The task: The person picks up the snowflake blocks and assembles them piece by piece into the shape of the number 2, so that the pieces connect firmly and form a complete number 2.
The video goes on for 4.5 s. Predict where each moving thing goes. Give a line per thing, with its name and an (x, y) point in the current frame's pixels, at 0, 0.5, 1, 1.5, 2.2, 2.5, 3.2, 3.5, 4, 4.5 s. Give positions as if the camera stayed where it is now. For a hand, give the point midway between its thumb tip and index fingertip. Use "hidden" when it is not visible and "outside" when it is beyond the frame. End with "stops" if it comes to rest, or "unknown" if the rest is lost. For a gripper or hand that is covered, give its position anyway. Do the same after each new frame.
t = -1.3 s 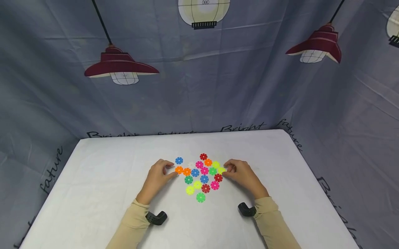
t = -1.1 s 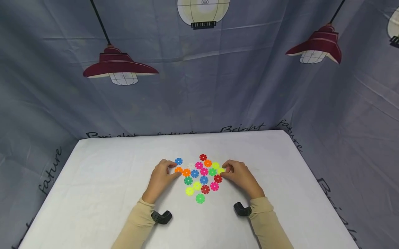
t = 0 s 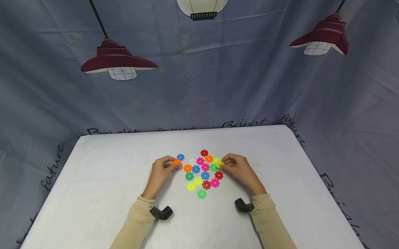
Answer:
orange snowflake block: (177, 163) (190, 161) (192, 163) (192, 164) (192, 165) (190, 163) (189, 157) stops
yellow snowflake block: (219, 164) (204, 159) (200, 160) (198, 162) (197, 163) (196, 161) (197, 160) stops
red snowflake block: (219, 175) (219, 175) (219, 175) (219, 175) (219, 175) (219, 175) (219, 175) (218, 174) (213, 159) (207, 156)
left hand: (183, 164) (194, 157) stops
right hand: (224, 166) (209, 161) (205, 163) (204, 164) (202, 165) (201, 165) (220, 173) (223, 176) (214, 163) (212, 158)

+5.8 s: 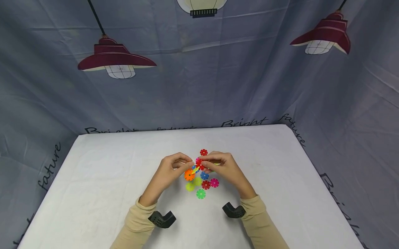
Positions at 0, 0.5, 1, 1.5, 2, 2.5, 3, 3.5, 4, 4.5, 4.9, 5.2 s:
orange snowflake block: (190, 176) (184, 177) (184, 176) (184, 176) (184, 177) (183, 178) (181, 178) stops
yellow snowflake block: (196, 170) (189, 171) (188, 170) (188, 169) (188, 169) stops
red snowflake block: (201, 165) (194, 165) (193, 163) stops
light green snowflake block: (213, 167) (213, 167) (213, 167) (210, 167) (202, 161) (199, 163) stops
right hand: (204, 163) (209, 163) (217, 168) (214, 167) (208, 163) (206, 166) (204, 167) (203, 166) (207, 177) (208, 178) stops

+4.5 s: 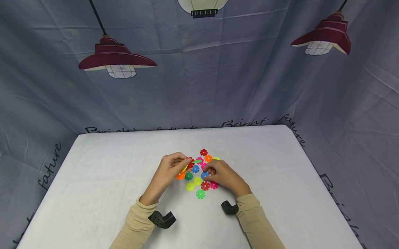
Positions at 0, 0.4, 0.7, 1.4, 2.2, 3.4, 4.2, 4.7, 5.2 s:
orange snowflake block: (180, 175) (180, 175) (180, 175) (180, 174) (180, 173) (179, 187) (183, 188) (183, 191) (178, 190)
yellow snowflake block: (185, 169) (185, 169) (185, 169) (184, 168) (184, 168) (180, 180) (181, 180) (182, 184) (179, 183)
red snowflake block: (191, 163) (191, 163) (191, 163) (190, 162) (190, 161) (180, 173) stops
light green snowflake block: (198, 162) (198, 162) (198, 162) (197, 161) (197, 159) (186, 167) stops
blue snowflake block: (204, 176) (205, 176) (207, 177) (204, 163) (203, 158) (190, 160) (188, 159) (192, 162) (191, 163)
pink snowflake block: (214, 185) (214, 185) (214, 185) (214, 185) (214, 185) (214, 185) (208, 164) (200, 161) (199, 162)
right hand: (208, 178) (209, 178) (210, 178) (207, 164) (208, 158) (210, 177) (211, 168) (205, 164) (202, 166)

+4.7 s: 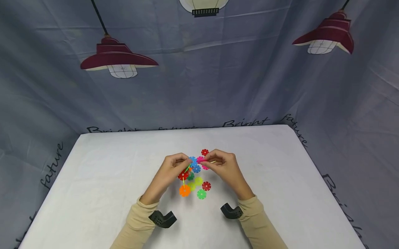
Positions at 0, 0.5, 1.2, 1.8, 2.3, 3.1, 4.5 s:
orange snowflake block: (185, 191) (179, 190) (178, 187) (177, 185) (179, 183) (177, 184) (186, 202)
yellow snowflake block: (183, 183) (180, 182) (178, 179) (177, 178) (178, 177) (178, 178) (182, 197)
red snowflake block: (183, 176) (181, 175) (179, 172) (178, 171) (178, 170) (179, 171) (179, 191)
light green snowflake block: (188, 169) (186, 169) (183, 166) (181, 165) (182, 165) (183, 166) (181, 185)
blue snowflake block: (193, 161) (193, 163) (188, 159) (187, 158) (187, 158) (189, 160) (185, 180)
pink snowflake block: (201, 160) (200, 162) (196, 158) (195, 157) (195, 157) (196, 159) (190, 175)
red snowflake block: (206, 186) (206, 186) (206, 186) (206, 187) (207, 158) (203, 159) (197, 171)
left hand: (195, 163) (196, 164) (192, 160) (190, 159) (191, 159) (193, 160) (201, 172)
right hand: (206, 164) (204, 166) (206, 170) (212, 189) (212, 159) (208, 160) (201, 169)

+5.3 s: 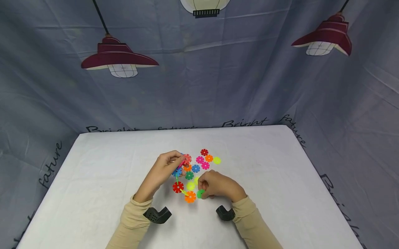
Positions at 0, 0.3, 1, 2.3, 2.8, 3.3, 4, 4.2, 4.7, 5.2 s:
orange snowflake block: (190, 196) (190, 198) (195, 203) (190, 200) (190, 200) (190, 197) (190, 197) (189, 196) (185, 197) (184, 194)
yellow snowflake block: (184, 192) (183, 194) (189, 199) (185, 196) (184, 196) (184, 193) (185, 193) (183, 192) (180, 192) (178, 190)
light green snowflake block: (201, 194) (201, 164) (199, 163) (195, 162) (195, 162) (194, 161) (195, 161) (194, 161) (193, 161) (190, 158)
yellow snowflake block: (196, 181) (196, 181) (196, 181) (196, 181) (200, 180) (202, 162) (201, 160) (201, 160) (200, 160) (197, 157)
right hand: (205, 195) (203, 170) (203, 165) (202, 182) (203, 182) (205, 162) (207, 159) (207, 160) (205, 160) (196, 173)

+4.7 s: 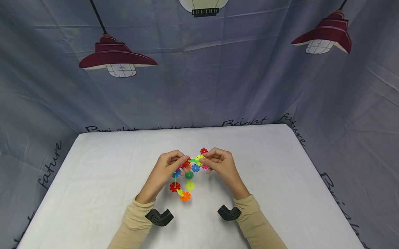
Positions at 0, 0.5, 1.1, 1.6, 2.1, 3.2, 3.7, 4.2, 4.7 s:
blue snowflake block: (176, 173) (172, 171) (173, 171) (171, 172) (171, 173) (170, 171) stops
pink snowflake block: (180, 167) (177, 166) (177, 166) (175, 166) (176, 166) (174, 164) stops
red snowflake block: (186, 162) (182, 160) stops
light green snowflake block: (193, 160) (189, 157) (189, 157) (188, 157) (188, 158) (186, 156) stops
yellow snowflake block: (199, 160) (196, 157) (196, 157) (195, 156) (195, 157) (194, 156) stops
yellow snowflake block: (190, 185) (190, 185) (191, 186) (205, 157) (204, 157) (202, 155) stops
dark green snowflake block: (189, 175) (189, 175) (189, 175) (189, 175) (189, 175) (189, 175) (189, 175) (191, 175) (214, 154)
left hand: (192, 161) (188, 158) (188, 158) (186, 158) (188, 158) (185, 156) stops
right hand: (205, 160) (196, 173) (195, 187) (209, 159) (209, 160) (204, 161) (193, 176) (194, 176) (215, 152)

